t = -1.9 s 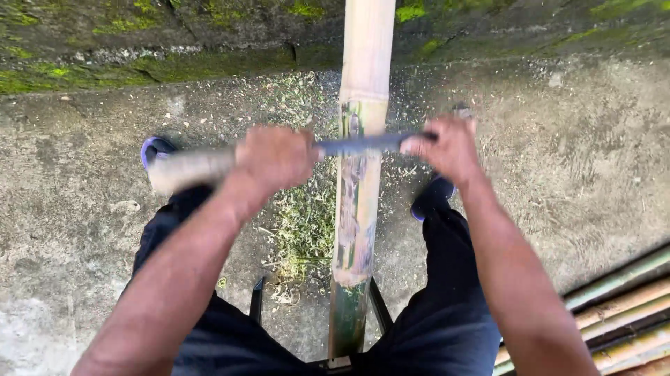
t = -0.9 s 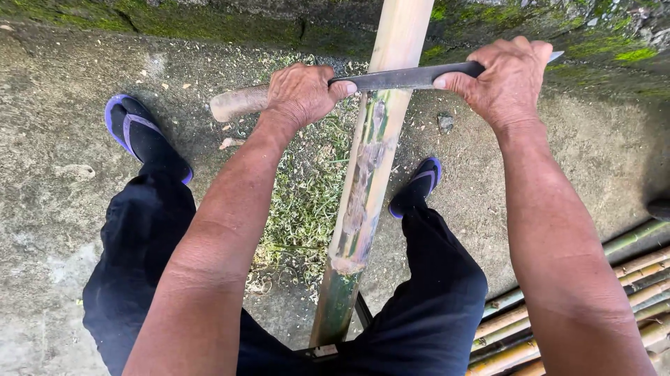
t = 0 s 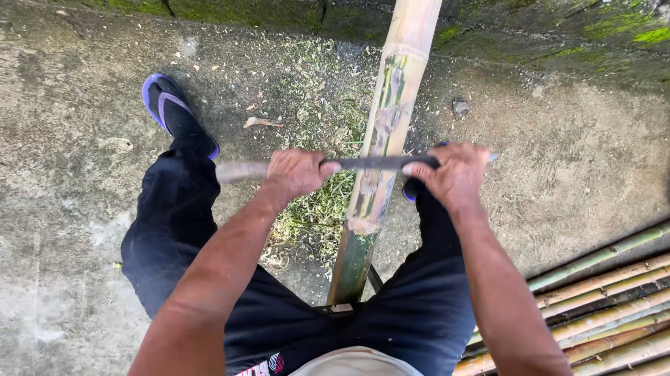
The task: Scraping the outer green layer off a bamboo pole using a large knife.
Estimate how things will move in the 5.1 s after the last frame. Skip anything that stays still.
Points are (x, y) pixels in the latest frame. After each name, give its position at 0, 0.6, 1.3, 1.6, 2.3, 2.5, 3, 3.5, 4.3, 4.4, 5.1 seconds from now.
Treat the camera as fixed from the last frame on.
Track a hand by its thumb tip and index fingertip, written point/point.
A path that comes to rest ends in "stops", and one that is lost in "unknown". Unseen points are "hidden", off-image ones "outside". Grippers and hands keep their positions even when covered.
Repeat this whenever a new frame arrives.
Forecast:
large knife with wooden handle: (358, 163) (378, 84) (377, 85) (383, 42) (363, 107) (354, 141) (369, 53) (363, 93) (383, 54) (381, 77) (370, 110)
left hand: (341, 168)/(314, 179) (358, 88)/(328, 106) (355, 78)/(329, 95) (363, 48)/(333, 63) (355, 98)/(324, 117) (345, 138)/(314, 150) (367, 52)/(334, 60) (358, 87)/(329, 100) (361, 66)/(336, 77) (360, 70)/(335, 83) (351, 113)/(325, 129)
right hand: (405, 175)/(428, 161) (429, 86)/(453, 88) (428, 79)/(450, 80) (436, 47)/(460, 46) (424, 116)/(443, 111) (412, 148)/(430, 140) (432, 71)/(447, 68) (426, 106)/(444, 98) (439, 65)/(455, 49) (434, 65)/(452, 55) (419, 115)/(440, 103)

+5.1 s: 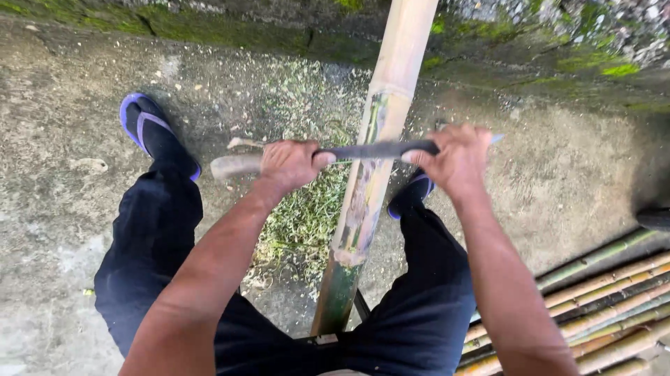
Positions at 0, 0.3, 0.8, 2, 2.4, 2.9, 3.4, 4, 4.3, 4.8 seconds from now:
large knife with wooden handle: (356, 153) (339, 205) (341, 179) (359, 153) (367, 118) (339, 232) (331, 239) (331, 245) (346, 178) (347, 180)
left hand: (337, 156)/(310, 168) (323, 207)/(297, 215) (331, 177)/(302, 186) (347, 155)/(314, 163) (353, 121)/(322, 127) (320, 223)/(292, 232) (314, 237)/(289, 242) (321, 244)/(291, 245) (338, 185)/(306, 192) (334, 191)/(304, 197)
right hand: (405, 161)/(425, 148) (388, 214)/(409, 197) (395, 190)/(419, 174) (415, 166)/(432, 154) (423, 131)/(438, 123) (386, 235)/(408, 219) (381, 246)/(404, 229) (386, 251)/(408, 234) (403, 190)/(418, 179) (400, 193)/(418, 181)

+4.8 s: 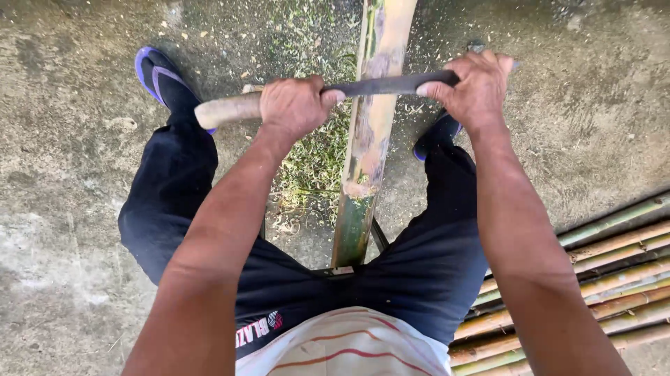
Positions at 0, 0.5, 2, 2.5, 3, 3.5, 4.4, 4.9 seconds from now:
large knife with wooden handle: (358, 89) (353, 127) (347, 145) (347, 178) (347, 167) (346, 151) (343, 145) (340, 151)
left hand: (342, 99)/(314, 112) (332, 137)/(304, 146) (325, 158)/(310, 150) (329, 177)/(309, 180) (335, 164)/(307, 170) (340, 152)/(312, 161) (346, 159)/(317, 165) (349, 162)/(326, 169)
right hand: (418, 99)/(441, 87) (398, 147)/(427, 132) (395, 166)/(418, 151) (399, 176)/(420, 158) (404, 166)/(424, 150) (408, 153)/(423, 134) (400, 153)/(415, 136) (399, 149)/(414, 131)

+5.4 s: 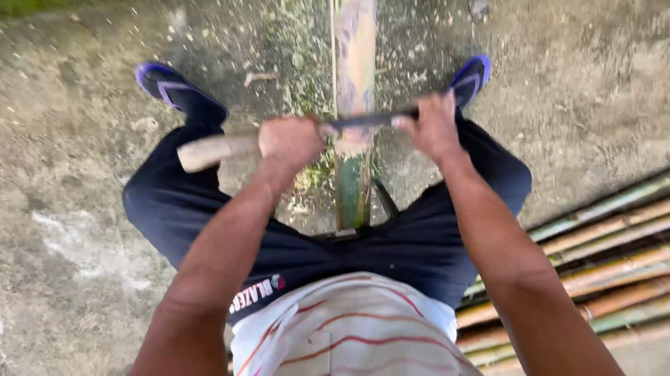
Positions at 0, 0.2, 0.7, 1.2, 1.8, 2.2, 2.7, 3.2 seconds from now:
large knife with wooden handle: (330, 126) (330, 144) (340, 127) (336, 126) outside outside outside outside
left hand: (330, 138)/(307, 146) (325, 141)/(301, 143) (325, 140)/(310, 145) (291, 129)/(284, 123) outside outside outside outside
right hand: (391, 132)/(412, 118) (391, 137)/(413, 116) (396, 127)/(417, 107) (428, 119)/(419, 91) outside outside outside outside

